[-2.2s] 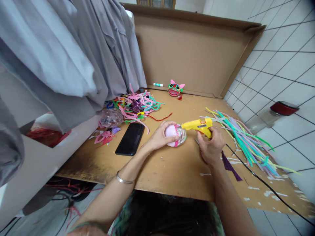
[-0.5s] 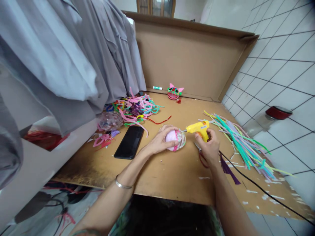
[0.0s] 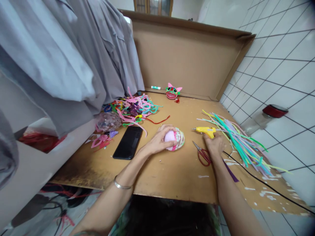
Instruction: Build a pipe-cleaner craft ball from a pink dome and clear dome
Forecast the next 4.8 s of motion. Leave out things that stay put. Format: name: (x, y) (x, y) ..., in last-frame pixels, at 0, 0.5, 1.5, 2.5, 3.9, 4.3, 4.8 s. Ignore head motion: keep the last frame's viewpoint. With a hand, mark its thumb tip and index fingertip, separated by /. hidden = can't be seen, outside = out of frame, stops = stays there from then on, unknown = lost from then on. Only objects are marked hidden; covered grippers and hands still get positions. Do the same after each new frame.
left hand: (176, 143)/(177, 132) (176, 142)/(176, 131) (172, 136)/(171, 128) (172, 147)/(178, 138) (176, 148)/(178, 134) (176, 145)/(181, 133) (175, 141)/(176, 133)
right hand: (206, 134)/(210, 135) (206, 135)/(212, 135) (187, 136)/(188, 131) (181, 143)/(178, 133) (182, 139)/(185, 136) (184, 139)/(187, 137) (184, 137)/(188, 138)

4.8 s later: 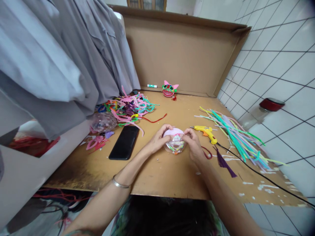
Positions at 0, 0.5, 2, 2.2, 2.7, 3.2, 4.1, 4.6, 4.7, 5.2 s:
left hand: (172, 138)/(173, 131) (172, 134)/(172, 131) (167, 127)/(171, 128) (174, 136)/(174, 125) (177, 151)/(174, 125) stops
right hand: (181, 135)/(185, 135) (181, 133)/(184, 133) (176, 139)/(177, 128) (176, 140)/(179, 127) (176, 144)/(179, 127) (175, 146)/(179, 128) (176, 148)/(179, 130) (175, 149)/(179, 129) (175, 148)/(178, 129) (174, 147)/(181, 124)

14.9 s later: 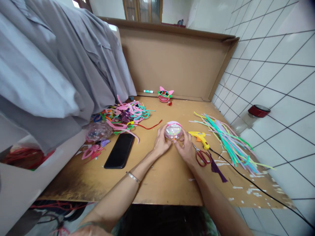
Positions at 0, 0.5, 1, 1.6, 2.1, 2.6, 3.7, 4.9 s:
left hand: (169, 141)/(168, 125) (169, 141)/(167, 124) (169, 141)/(167, 124) (168, 142)/(164, 124) (166, 142)/(164, 126) (166, 143)/(164, 128) (166, 141)/(162, 128) (164, 139)/(159, 126)
right hand: (175, 140)/(181, 129) (175, 140)/(181, 129) (175, 140)/(181, 129) (176, 140)/(182, 129) (177, 141)/(184, 130) (178, 143)/(182, 131) (178, 144)/(181, 132) (217, 126)/(218, 125)

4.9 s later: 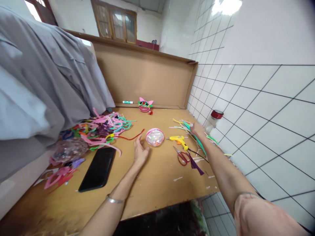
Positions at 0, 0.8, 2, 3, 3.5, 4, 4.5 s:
teal pipe cleaner: (188, 126) (202, 123) (131, 138) (148, 137) (152, 133) (153, 129) (154, 135)
left hand: (148, 147)/(141, 135) (148, 146)/(143, 135) (127, 136)/(120, 128) (132, 135)/(134, 132) (133, 133)/(135, 131) (137, 133)/(140, 140) (146, 136)/(143, 134)
right hand: (192, 128)/(192, 128) (205, 125)/(204, 125) (155, 142)/(153, 143) (162, 143)/(160, 143) (170, 136)/(170, 132) (168, 136)/(166, 140) (167, 135)/(165, 135)

